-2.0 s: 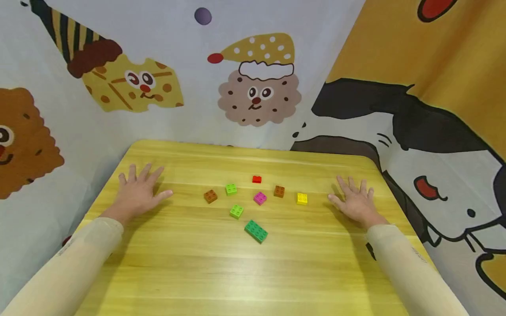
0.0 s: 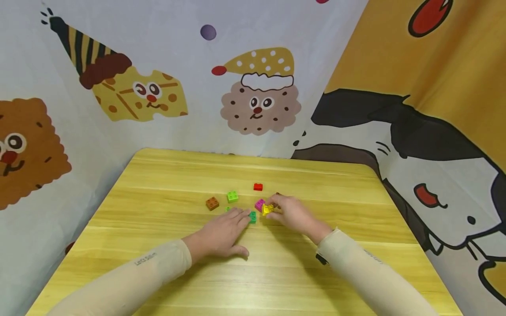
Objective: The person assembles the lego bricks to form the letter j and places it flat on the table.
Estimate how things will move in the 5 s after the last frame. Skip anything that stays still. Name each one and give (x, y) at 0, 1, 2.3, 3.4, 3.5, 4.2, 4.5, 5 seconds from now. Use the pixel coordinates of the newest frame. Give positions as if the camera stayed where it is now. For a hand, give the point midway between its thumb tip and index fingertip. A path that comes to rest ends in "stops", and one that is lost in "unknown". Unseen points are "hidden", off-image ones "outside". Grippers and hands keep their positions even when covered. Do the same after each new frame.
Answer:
yellow square brick: (267, 209) (255, 216) stops
lime green square brick: (229, 210) (229, 210) hidden (231, 214) (232, 213) (239, 215) stops
left hand: (251, 237) (250, 238) (249, 234) (236, 215) (236, 216) (242, 217) stops
right hand: (267, 212) (254, 215) stops

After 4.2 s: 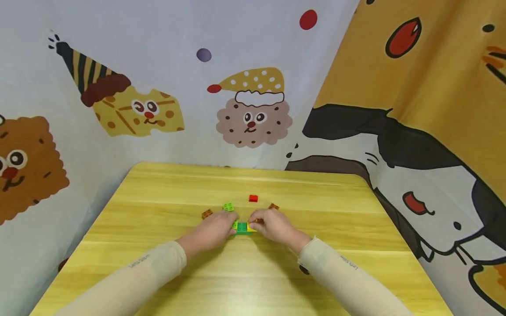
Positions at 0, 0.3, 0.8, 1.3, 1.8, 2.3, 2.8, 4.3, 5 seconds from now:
magenta square brick: hidden hidden hidden hidden hidden hidden hidden (262, 214) (251, 221)
right hand: (250, 226) (250, 226) (250, 226) (250, 227) (250, 226) (249, 226) (254, 222) (261, 218) (249, 220)

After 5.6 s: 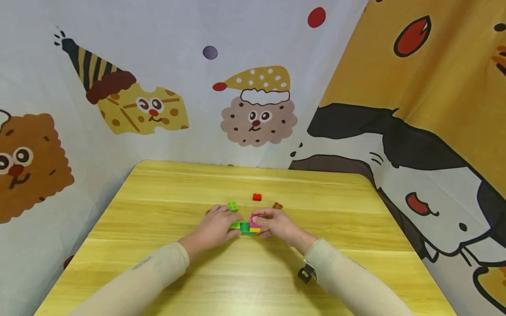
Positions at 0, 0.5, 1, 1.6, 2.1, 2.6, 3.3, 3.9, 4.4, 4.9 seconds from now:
brown square brick: (277, 206) (277, 206) (277, 206) (277, 206) (277, 206) (277, 206) (273, 208) (257, 216) stops
right hand: (254, 218) (254, 219) (254, 219) (254, 219) (257, 217) (282, 202) (275, 210) (257, 218) (257, 211) (255, 213)

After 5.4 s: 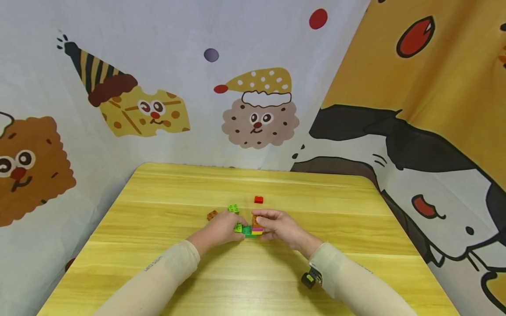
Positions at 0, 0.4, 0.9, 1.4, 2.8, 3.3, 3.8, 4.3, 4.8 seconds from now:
lime green square brick: (233, 209) (233, 209) (233, 209) (233, 209) (235, 208) (269, 213) (269, 216) (258, 213) (256, 215)
right hand: (256, 217) (256, 217) (256, 218) (256, 218) (240, 204) (270, 215) (270, 218) (258, 213) (255, 215)

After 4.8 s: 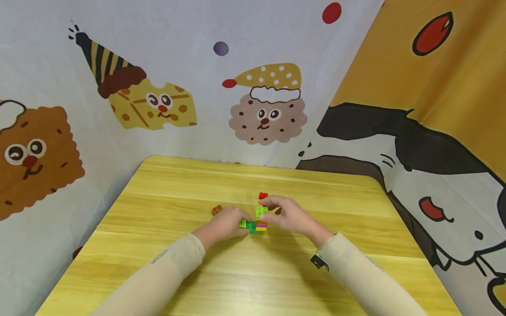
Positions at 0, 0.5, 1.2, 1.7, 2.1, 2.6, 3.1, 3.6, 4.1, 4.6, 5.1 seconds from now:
brown square brick: (217, 210) (217, 210) (217, 210) (217, 210) (217, 210) (217, 210) (217, 210) (217, 210) (219, 210) (222, 207) (265, 203)
left hand: (252, 229) (252, 229) (252, 229) (263, 226) (260, 227) (248, 225) (246, 227) (247, 224) (219, 210) (226, 208) (268, 205)
right hand: (261, 212) (264, 210) (264, 210) (262, 213) (258, 213) (256, 213) (257, 213) (259, 211) (266, 208) (269, 207) (269, 204)

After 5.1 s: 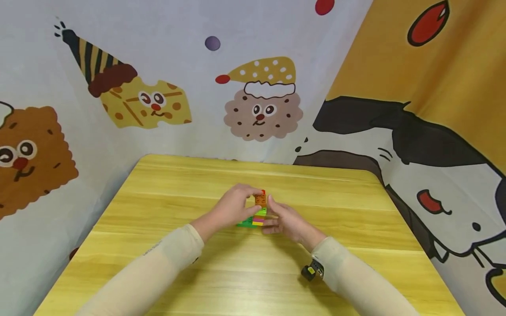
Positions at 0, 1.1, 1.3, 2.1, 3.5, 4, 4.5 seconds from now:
long dark green brick: (247, 223) (247, 224) (247, 223) (248, 222) (248, 230) (250, 234) (251, 235)
left hand: (263, 202) (262, 207) (261, 207) (241, 221) (246, 228) stops
right hand: (265, 201) (258, 204) (258, 204) (271, 195) (259, 201) (262, 203) (263, 188)

